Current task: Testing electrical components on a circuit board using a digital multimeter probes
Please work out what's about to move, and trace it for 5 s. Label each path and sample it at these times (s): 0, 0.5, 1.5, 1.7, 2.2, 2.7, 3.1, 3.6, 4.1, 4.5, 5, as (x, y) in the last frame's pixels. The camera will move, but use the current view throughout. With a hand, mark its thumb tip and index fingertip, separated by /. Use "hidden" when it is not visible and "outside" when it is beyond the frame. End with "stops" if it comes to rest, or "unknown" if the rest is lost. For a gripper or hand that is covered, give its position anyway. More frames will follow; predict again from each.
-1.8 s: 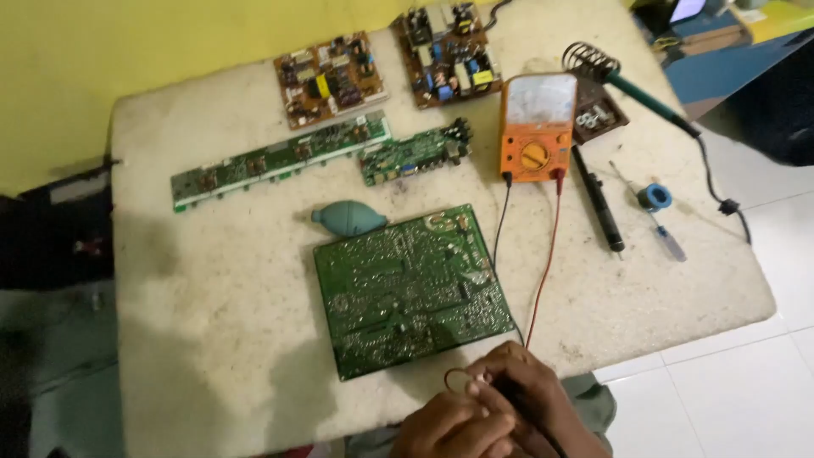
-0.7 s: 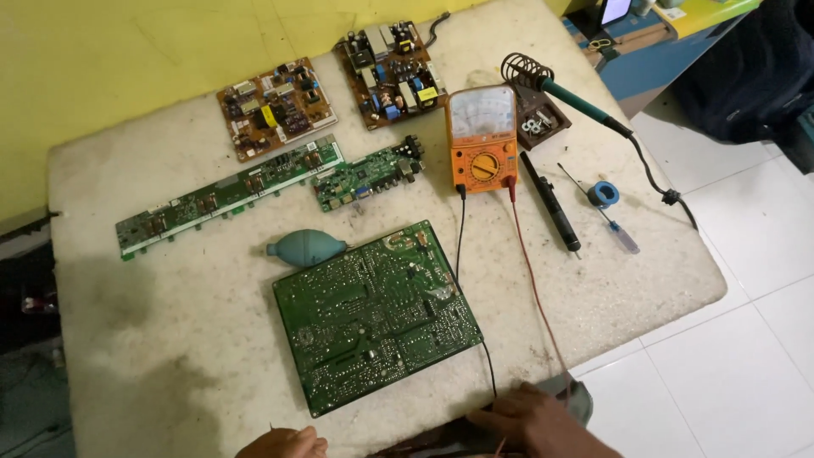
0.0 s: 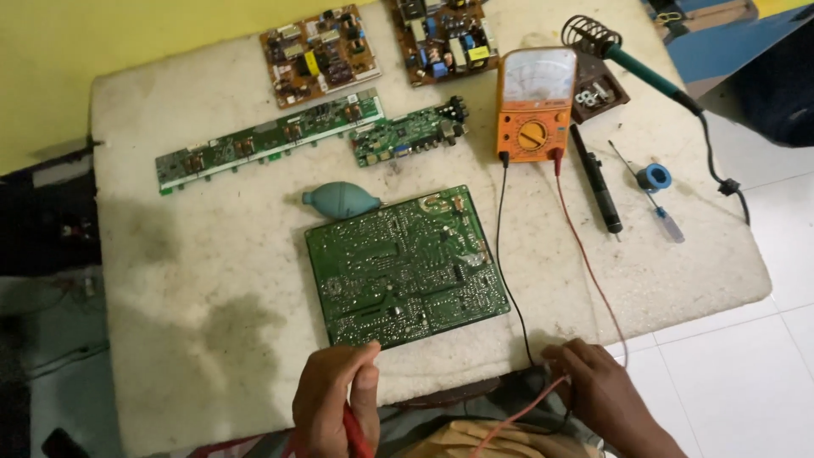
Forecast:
red multimeter probe: (357, 433) (363, 417) (390, 322) (401, 303) (390, 309) (393, 312) (394, 315) (391, 314) (391, 312) (390, 309) (396, 292)
black multimeter probe: hidden hidden (502, 294) (476, 280) (482, 279) (473, 280) (473, 284) (469, 282) (468, 283) (484, 270) (473, 264)
left hand: (369, 372)/(372, 347) (373, 353)/(382, 326) (404, 293)/(412, 280) (419, 287)/(420, 271) (415, 291)/(408, 270) (420, 296)/(417, 276) (423, 297)/(421, 276) (421, 296)/(418, 278) (420, 296)/(416, 278) (423, 286)/(421, 269) (422, 272)/(417, 260)
right hand: (554, 374)/(546, 356) (546, 337)/(538, 322) (481, 285)/(470, 281) (455, 273)/(444, 262) (462, 276)/(467, 271) (452, 277)/(453, 271) (449, 278)/(451, 273) (448, 276)/(448, 273) (447, 276)/(447, 275) (459, 266)/(461, 262) (452, 260)/(454, 251)

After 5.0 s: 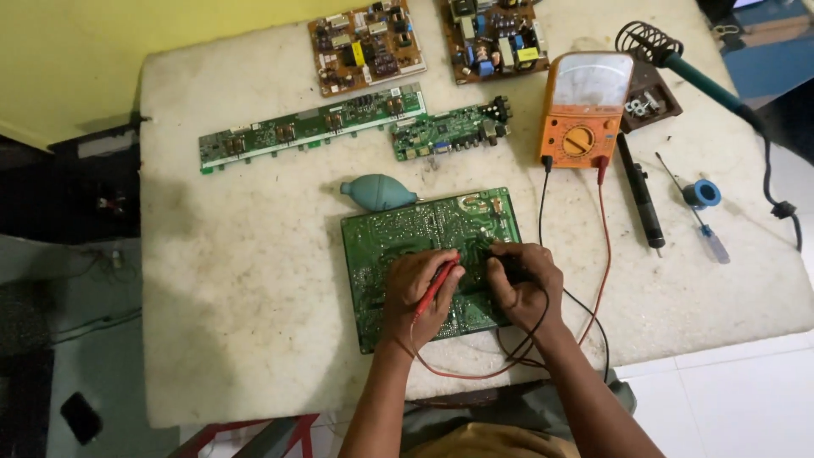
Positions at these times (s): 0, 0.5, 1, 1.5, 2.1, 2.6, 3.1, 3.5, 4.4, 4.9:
left hand: (463, 269)/(459, 256) (467, 267)/(464, 254) (469, 264)/(466, 253) (470, 264)/(468, 252) (468, 265)/(467, 254) (465, 265)/(464, 254) (465, 260)/(461, 246) (467, 251)/(462, 240) stops
right hand: (490, 260)/(494, 251) (490, 259)/(492, 250) (488, 259)/(491, 250) (488, 257)/(489, 249) (487, 258)/(490, 249) (486, 254)/(489, 245) (487, 248)/(490, 238) stops

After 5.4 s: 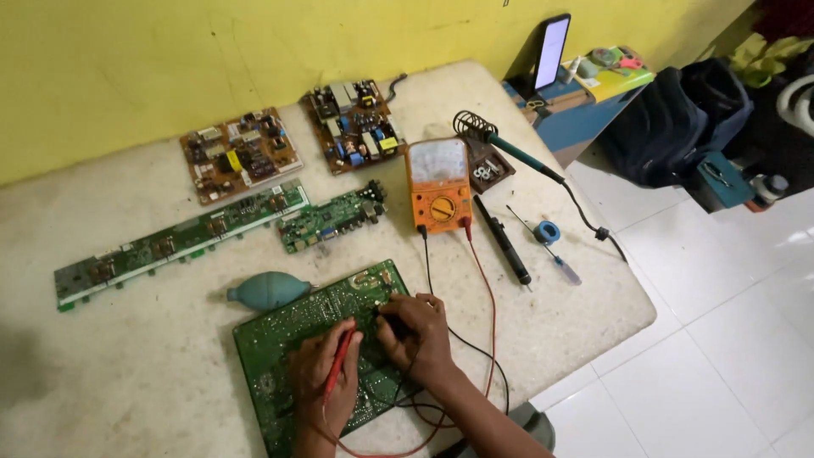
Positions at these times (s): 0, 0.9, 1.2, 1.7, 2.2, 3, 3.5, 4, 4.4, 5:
red multimeter probe: (338, 360) (336, 367) (338, 364) (339, 364) (340, 366) (286, 425) (273, 456) (298, 439) (352, 394) (353, 389)
black multimeter probe: (398, 326) (405, 325) (403, 327) (401, 326) (404, 331) (470, 310) (473, 326) (463, 327) (419, 351) (415, 356)
left hand: (359, 334)/(357, 324) (359, 340)/(354, 325) (360, 340)/(359, 328) (362, 341)/(360, 327) (364, 342)/(361, 330) (307, 392)/(301, 374) (291, 416)/(282, 404) (317, 406)/(303, 391) (375, 367)/(367, 355) (374, 362)/(370, 353)
right hand: (380, 323)/(379, 311) (381, 322)/(383, 313) (379, 324)/(378, 316) (379, 324)/(376, 312) (379, 326)/(376, 317) (445, 300)/(454, 295) (448, 318)/(455, 311) (441, 324)/(443, 318) (395, 347)/(401, 345) (391, 350)/(395, 348)

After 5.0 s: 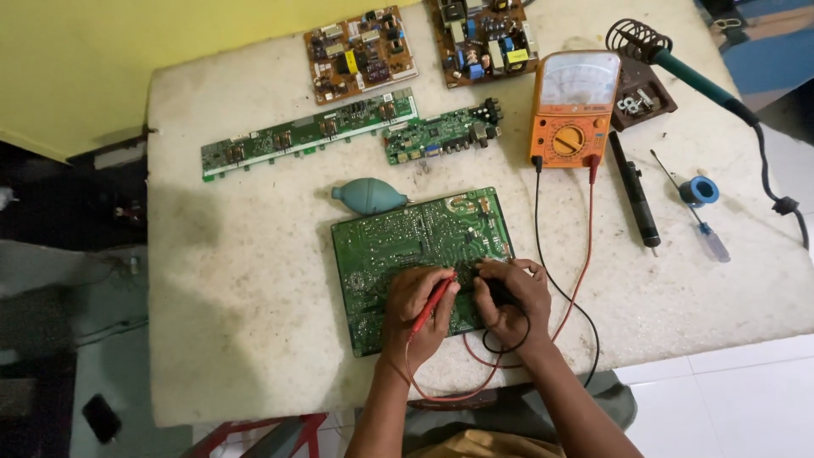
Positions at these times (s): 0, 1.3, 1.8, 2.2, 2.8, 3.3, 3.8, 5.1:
red multimeter probe: (432, 303) (426, 303) (424, 305) (423, 300) (422, 299) (423, 301) (420, 305) (416, 301)

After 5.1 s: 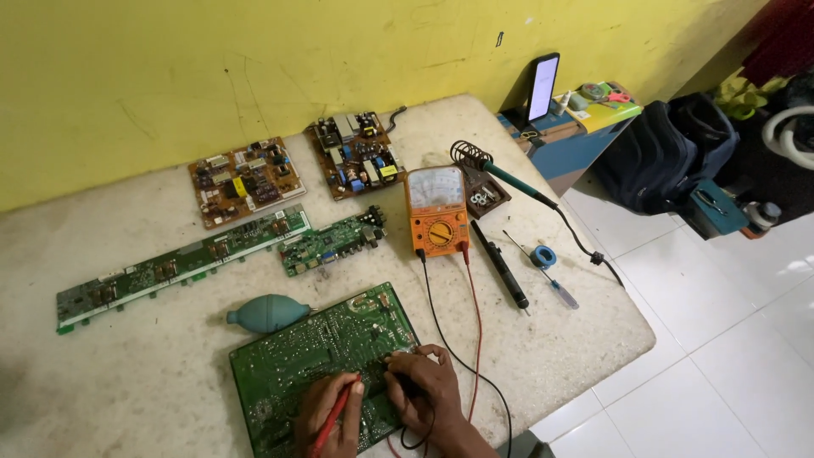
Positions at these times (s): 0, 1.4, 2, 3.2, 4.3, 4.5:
black multimeter probe: (408, 384) (391, 393) (391, 398) (395, 395) stops
right hand: (388, 375)/(388, 371) (375, 383)/(375, 382) (376, 389)/(373, 383) (375, 384)/(375, 383) (383, 386)/(380, 379) (382, 384)/(379, 378)

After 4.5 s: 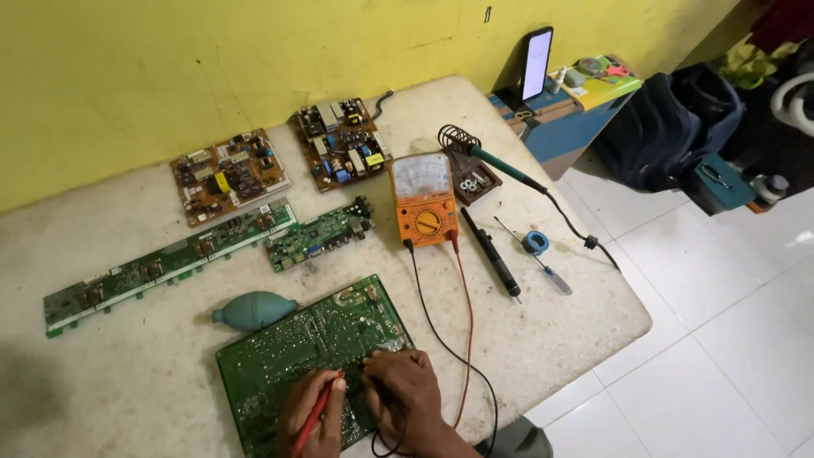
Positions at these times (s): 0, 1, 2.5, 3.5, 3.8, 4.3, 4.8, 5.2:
red multimeter probe: (312, 417) (315, 413) (312, 399) (315, 399) (313, 399) (319, 400) stops
left hand: (338, 383)/(342, 382) (339, 377)/(338, 371) (342, 371)/(344, 371) (346, 371)/(345, 367) (347, 373)/(346, 366) stops

